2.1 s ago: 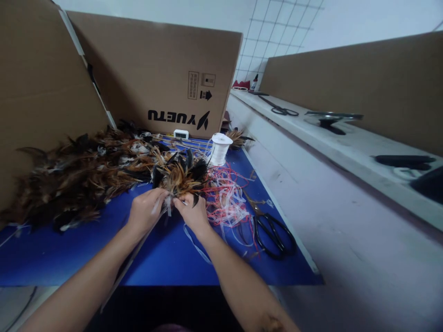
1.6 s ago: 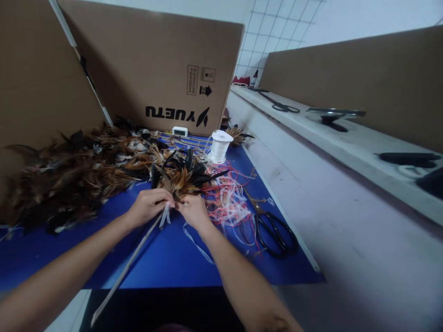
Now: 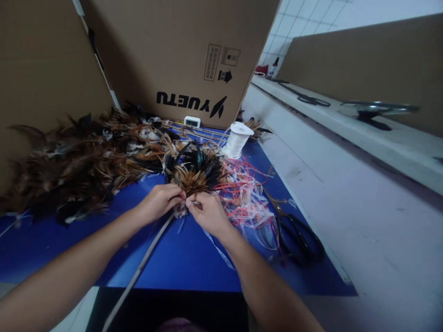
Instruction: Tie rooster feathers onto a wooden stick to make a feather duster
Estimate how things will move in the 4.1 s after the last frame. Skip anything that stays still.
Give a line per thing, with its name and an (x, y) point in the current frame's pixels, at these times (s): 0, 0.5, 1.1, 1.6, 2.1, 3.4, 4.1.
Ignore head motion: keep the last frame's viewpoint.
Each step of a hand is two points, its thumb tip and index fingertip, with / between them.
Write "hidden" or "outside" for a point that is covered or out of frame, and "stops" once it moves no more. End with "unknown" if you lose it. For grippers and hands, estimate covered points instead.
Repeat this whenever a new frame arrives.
white tying ribbon: (205, 232) (184, 208) (178, 225) (176, 218) (172, 209) (178, 237) (180, 238)
right hand: (189, 202)/(185, 204) (186, 201)/(183, 204) (191, 205)/(188, 196) (187, 204)/(183, 207) (181, 207)/(179, 210) (189, 195)/(184, 194) (192, 194)/(185, 194)

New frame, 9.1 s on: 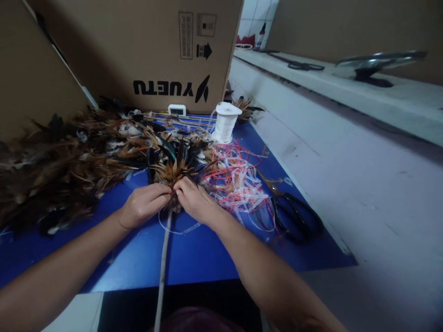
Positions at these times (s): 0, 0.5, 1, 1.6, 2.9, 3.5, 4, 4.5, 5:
white tying ribbon: (170, 231) (170, 232) (170, 223) (168, 202) (167, 204) (171, 199) (173, 198) stops
left hand: (167, 202)/(172, 200) (166, 201)/(170, 201) (170, 195)/(171, 195) (165, 192)/(172, 186) (171, 189)/(171, 189) stops

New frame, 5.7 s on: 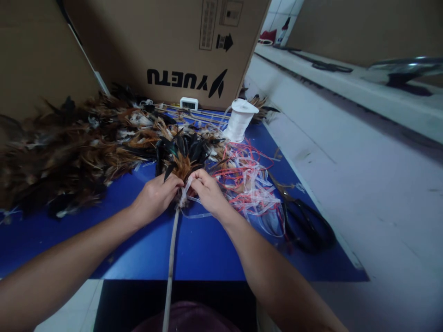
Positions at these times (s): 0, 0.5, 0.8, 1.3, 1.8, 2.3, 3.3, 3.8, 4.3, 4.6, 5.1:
white tying ribbon: (186, 192) (185, 193) (186, 192) (183, 194) (179, 201) (168, 204) (169, 203) (172, 206) (177, 204) (175, 207) (173, 211)
left hand: (176, 188)/(183, 187) (181, 190)/(185, 193) (180, 185)/(180, 188) (179, 185)/(176, 182) (178, 186)/(182, 192) (180, 188)/(178, 191) (183, 193)/(177, 193) (181, 195)/(179, 195) stops
right hand: (189, 180)/(190, 182) (189, 179)/(191, 182) (190, 181)/(191, 183) (188, 186)/(187, 189) (185, 188)/(182, 192) (189, 192)/(178, 184) (184, 196)/(184, 200) (188, 187)/(180, 184) (186, 189)/(183, 182) (190, 190)/(185, 181) (191, 187)/(187, 189)

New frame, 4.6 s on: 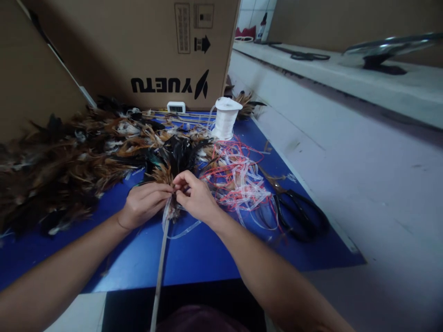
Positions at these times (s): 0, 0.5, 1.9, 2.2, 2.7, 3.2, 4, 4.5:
white tying ribbon: (165, 212) (164, 217) (154, 222) (156, 216) (163, 210) (163, 210) (163, 205) (167, 205)
left hand: (168, 199)/(172, 199) (168, 200)/(170, 199) (161, 203)/(163, 208) (164, 197)/(163, 199) (169, 194)/(170, 196) (171, 197)/(171, 197) (169, 192)/(168, 194) (171, 192)/(166, 191)
right hand: (179, 193)/(173, 185) (179, 191)/(176, 193) (186, 189)/(189, 189) (186, 183)/(188, 185) (182, 183)/(186, 186) (184, 181)/(187, 184) (177, 186)/(181, 188) (175, 190)/(179, 193)

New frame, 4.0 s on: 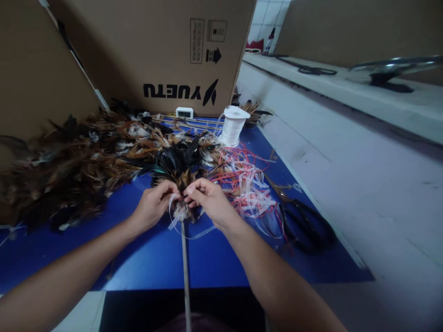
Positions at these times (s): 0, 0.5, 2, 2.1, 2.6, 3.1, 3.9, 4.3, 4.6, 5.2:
white tying ribbon: (171, 207) (174, 207) (180, 209) (178, 211) (181, 208) (196, 207) (180, 214) stops
left hand: (177, 195)/(175, 196) (179, 194)/(174, 194) (180, 198)/(182, 198) (181, 199)/(182, 199) (180, 199)/(183, 198) (182, 200)/(182, 201) (182, 200)/(180, 202) (182, 198)/(172, 193) (183, 203)/(180, 199) (181, 201)/(184, 198)
right hand: (186, 189)/(189, 192) (184, 193)/(187, 196) (191, 196)/(195, 200) (183, 207)/(189, 208) (183, 210)/(183, 213) (199, 188)/(204, 183) (187, 200)/(182, 199) stops

